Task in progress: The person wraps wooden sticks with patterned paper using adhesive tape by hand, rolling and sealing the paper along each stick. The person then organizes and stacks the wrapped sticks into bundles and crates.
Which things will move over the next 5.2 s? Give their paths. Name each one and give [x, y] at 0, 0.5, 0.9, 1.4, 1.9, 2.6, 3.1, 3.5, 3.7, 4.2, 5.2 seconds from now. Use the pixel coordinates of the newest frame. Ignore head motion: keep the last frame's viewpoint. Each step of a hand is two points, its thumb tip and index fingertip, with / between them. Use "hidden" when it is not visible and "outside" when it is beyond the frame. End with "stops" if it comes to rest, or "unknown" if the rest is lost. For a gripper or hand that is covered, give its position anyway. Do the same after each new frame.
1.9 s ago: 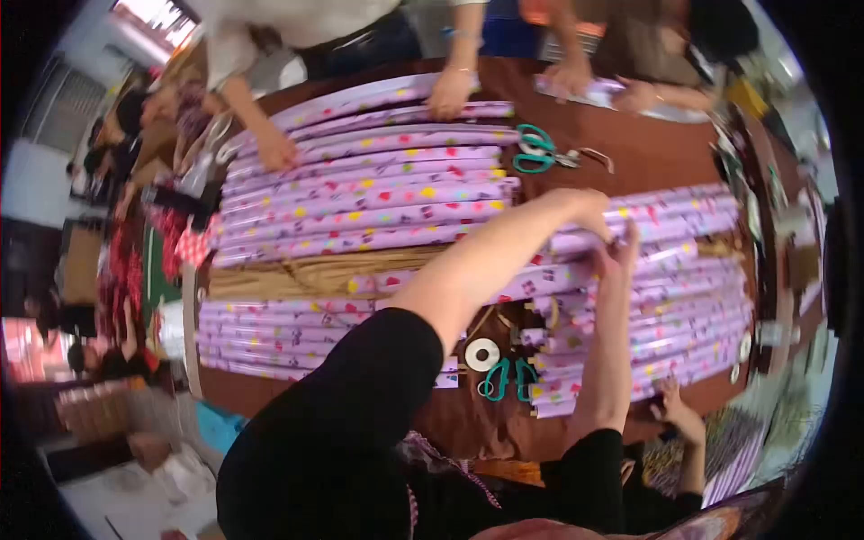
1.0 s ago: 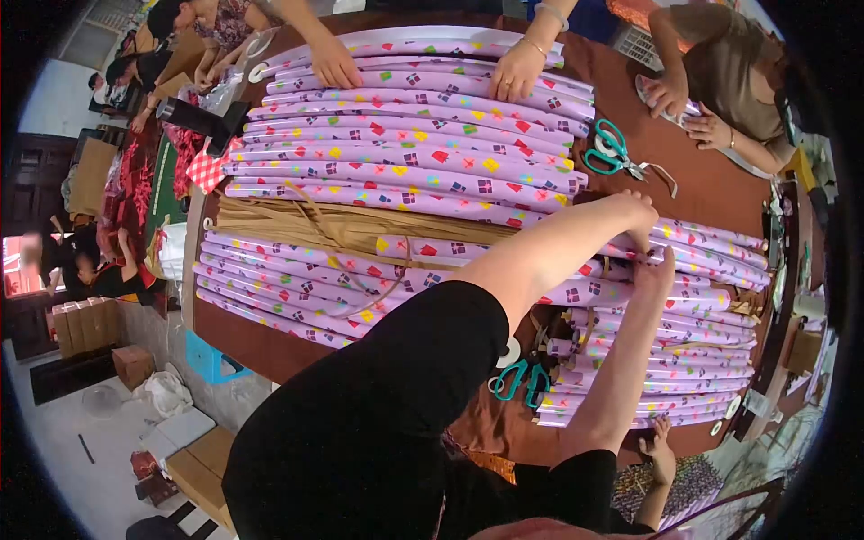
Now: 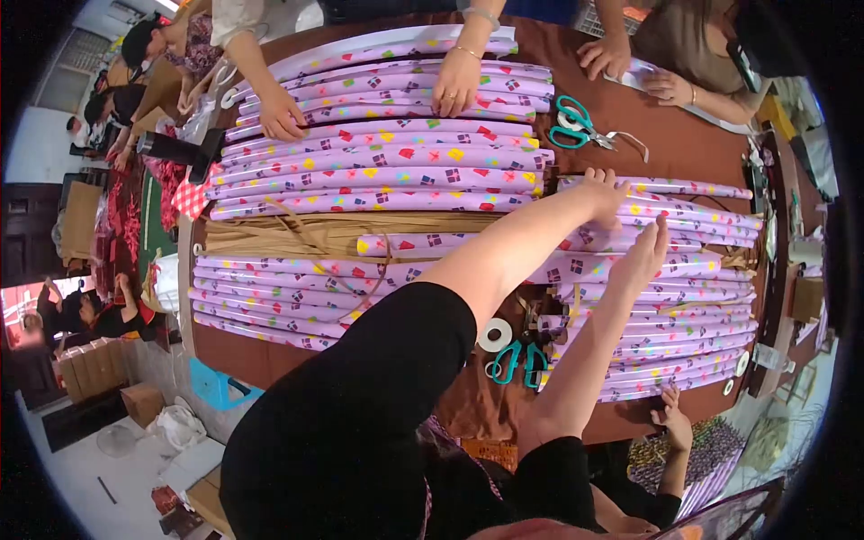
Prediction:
brown paper strip: [379, 277] [379, 277] [379, 277] [379, 277] [379, 277] [379, 277] [379, 277] [379, 277] [379, 277] [370, 283] [360, 174]
left hand: [614, 231]/[626, 183] [625, 232]/[628, 185] [487, 277]/[490, 251] [311, 264]/[314, 249] [286, 256]/[295, 243] [329, 207]/[342, 211] [245, 280]/[255, 274] [287, 388]/[293, 383] [290, 408]/[292, 402] [263, 396]/[261, 388] [210, 351]/[203, 339]
right hand: [653, 223]/[660, 215] [612, 302]/[613, 282] [547, 362]/[542, 348] [470, 339]/[463, 323] [383, 269]/[386, 256] [404, 166]/[398, 156] [363, 342]/[359, 334] [371, 418]/[367, 411] [391, 421]/[388, 413] [368, 327]/[361, 309] [304, 185]/[292, 164]

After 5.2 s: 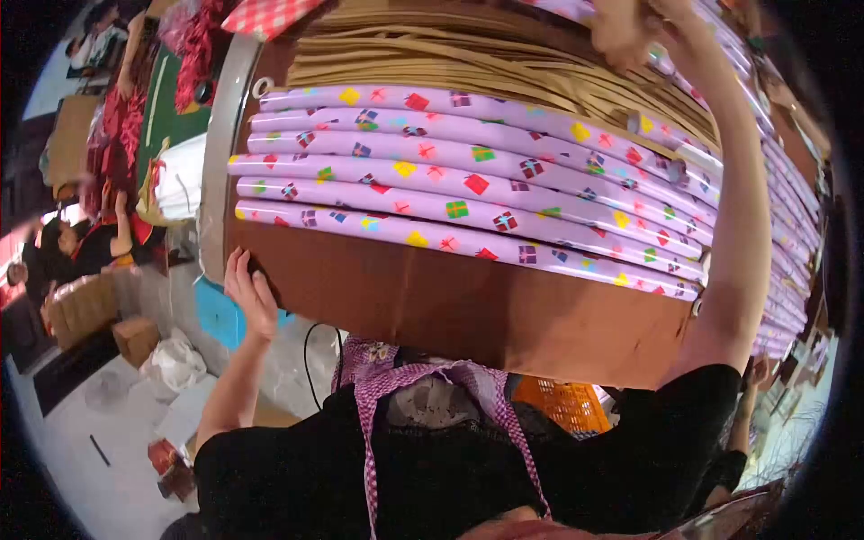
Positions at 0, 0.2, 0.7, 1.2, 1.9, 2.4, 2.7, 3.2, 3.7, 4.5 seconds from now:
long purple patterned paper roll: hidden hidden hidden hidden hidden [469, 496] [495, 484] [491, 475] [499, 469] [494, 500]
brown paper strip: [664, 40] [682, 58] [707, 208] stops
left hand: [256, 273]/[245, 252] [257, 274]/[245, 252] [255, 271]/[245, 253] [288, 459]/[293, 447] outside [522, 520]/[550, 507] [519, 512]/[540, 504] [516, 467]/[525, 465] [505, 446]/[515, 442] [398, 405]/[410, 414]
right hand: [659, 12]/outside [701, 37]/outside [787, 316]/[797, 284] outside outside [487, 473]/[493, 475] [500, 459]/[508, 458] [500, 447]/[511, 448] [497, 436]/[517, 435] [545, 460]/[554, 463]

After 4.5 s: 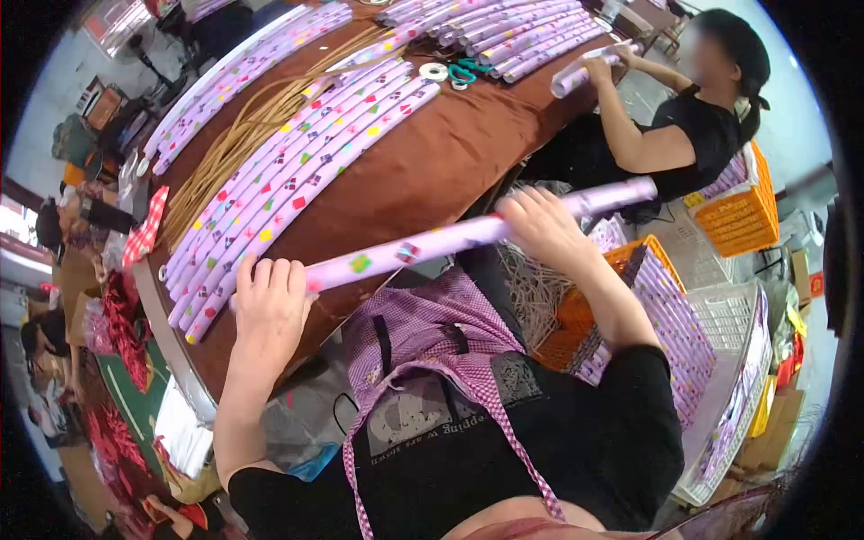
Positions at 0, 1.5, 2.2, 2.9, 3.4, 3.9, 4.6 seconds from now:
white tape roll: [433, 72] [433, 72] [431, 46] [265, 206] [259, 249] [258, 253] [236, 308]
long purple patterned paper roll: [439, 243] [378, 218] [357, 229] [318, 247] [304, 265] [284, 285] [280, 275]
left hand: [308, 292]/[300, 270] [296, 315]/[277, 306] [294, 317]/[277, 306] [312, 290]/[294, 276] [312, 292]/[288, 279] [274, 341]/[257, 330] [265, 333]/[246, 328]
right hand: [509, 230]/[506, 216] [458, 79]/[453, 71] [436, 54]/[433, 53] [281, 181]/[264, 204] [265, 258]/[260, 249] [260, 253]/[261, 250] [251, 326]/[247, 307]

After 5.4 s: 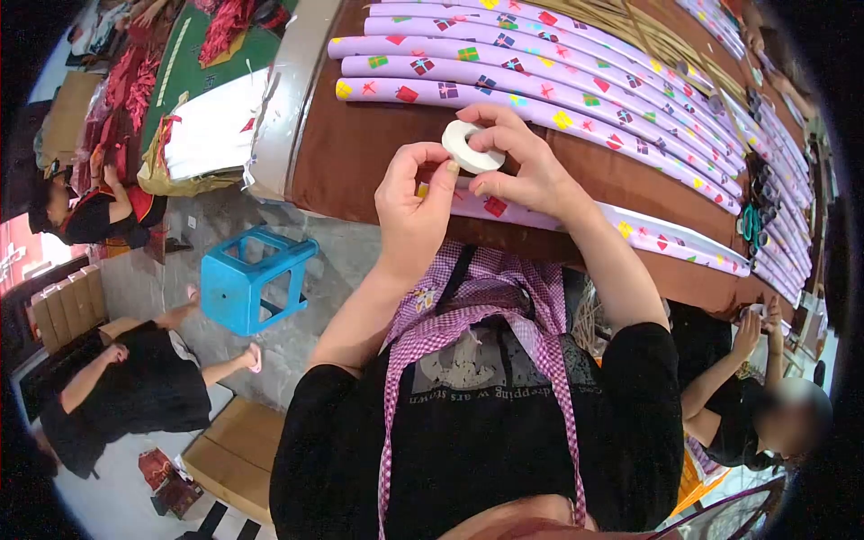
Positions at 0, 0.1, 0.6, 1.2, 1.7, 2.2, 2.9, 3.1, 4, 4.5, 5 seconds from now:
white tape roll: [473, 146] [471, 144] [478, 137] [482, 136] [486, 154] [479, 168] [500, 174] [532, 181] hidden hidden hidden
long purple patterned paper roll: [601, 224] [601, 224] [601, 224] [601, 224] [601, 224] [601, 224] [603, 222] [617, 227] [571, 212] [567, 210] [565, 208]
left hand: [454, 167]/[448, 157] [450, 165]/[445, 156] [459, 165]/[452, 159] [443, 163]/[450, 146] [419, 151]/[423, 141] [420, 183]/[425, 177] [422, 186]/[431, 172] [422, 182]/[430, 170] [417, 172]/[424, 162] [417, 174]/[415, 155] [417, 171]/[414, 151]
right hand: [471, 198]/[472, 151] [471, 196]/[472, 150] [476, 188]/[479, 150] [470, 180]/[483, 136] [473, 169]/[478, 140] [477, 181]/[473, 160] [491, 199]/[480, 184] [522, 201]/[504, 185] [535, 209]/[527, 193] stops

